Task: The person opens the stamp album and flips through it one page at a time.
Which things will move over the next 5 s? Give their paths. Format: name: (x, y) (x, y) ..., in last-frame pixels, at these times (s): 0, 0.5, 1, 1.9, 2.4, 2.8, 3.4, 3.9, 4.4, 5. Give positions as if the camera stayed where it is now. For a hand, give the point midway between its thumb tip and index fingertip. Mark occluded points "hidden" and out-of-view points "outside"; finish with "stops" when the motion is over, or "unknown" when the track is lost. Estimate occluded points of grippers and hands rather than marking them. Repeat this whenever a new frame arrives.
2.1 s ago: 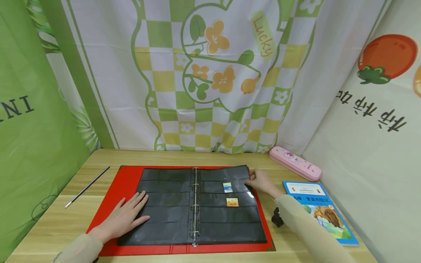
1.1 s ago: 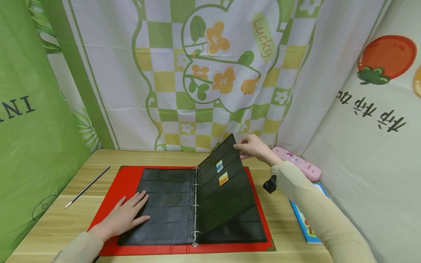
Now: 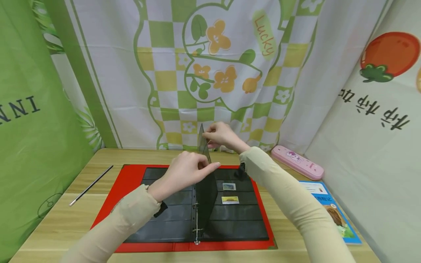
black stamp page with blue and orange stamps: (206, 184) (202, 182) (182, 183) (162, 199) (164, 203) stops
left hand: (215, 171) (206, 172) (172, 177) (131, 209) (135, 216) (145, 205) (154, 204) unknown
right hand: (207, 137) (207, 136) (227, 156) (241, 176) (243, 178) (243, 179) (245, 178) (244, 179) (245, 180) (253, 174)

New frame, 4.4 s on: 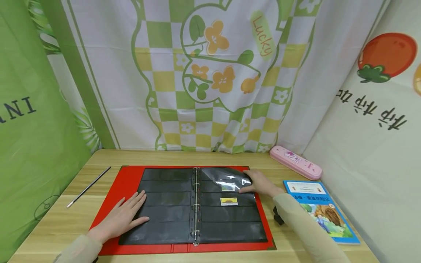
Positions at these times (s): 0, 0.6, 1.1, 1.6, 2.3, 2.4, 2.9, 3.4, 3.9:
black stamp page with blue and yellow stamps: (230, 204) (230, 201) (230, 193) (221, 183) (209, 181) (207, 181) (206, 184) (203, 184) (190, 191)
right hand: (243, 180) (252, 175) (249, 163) (235, 146) (214, 138) (212, 137) (206, 137) (207, 138) (219, 153)

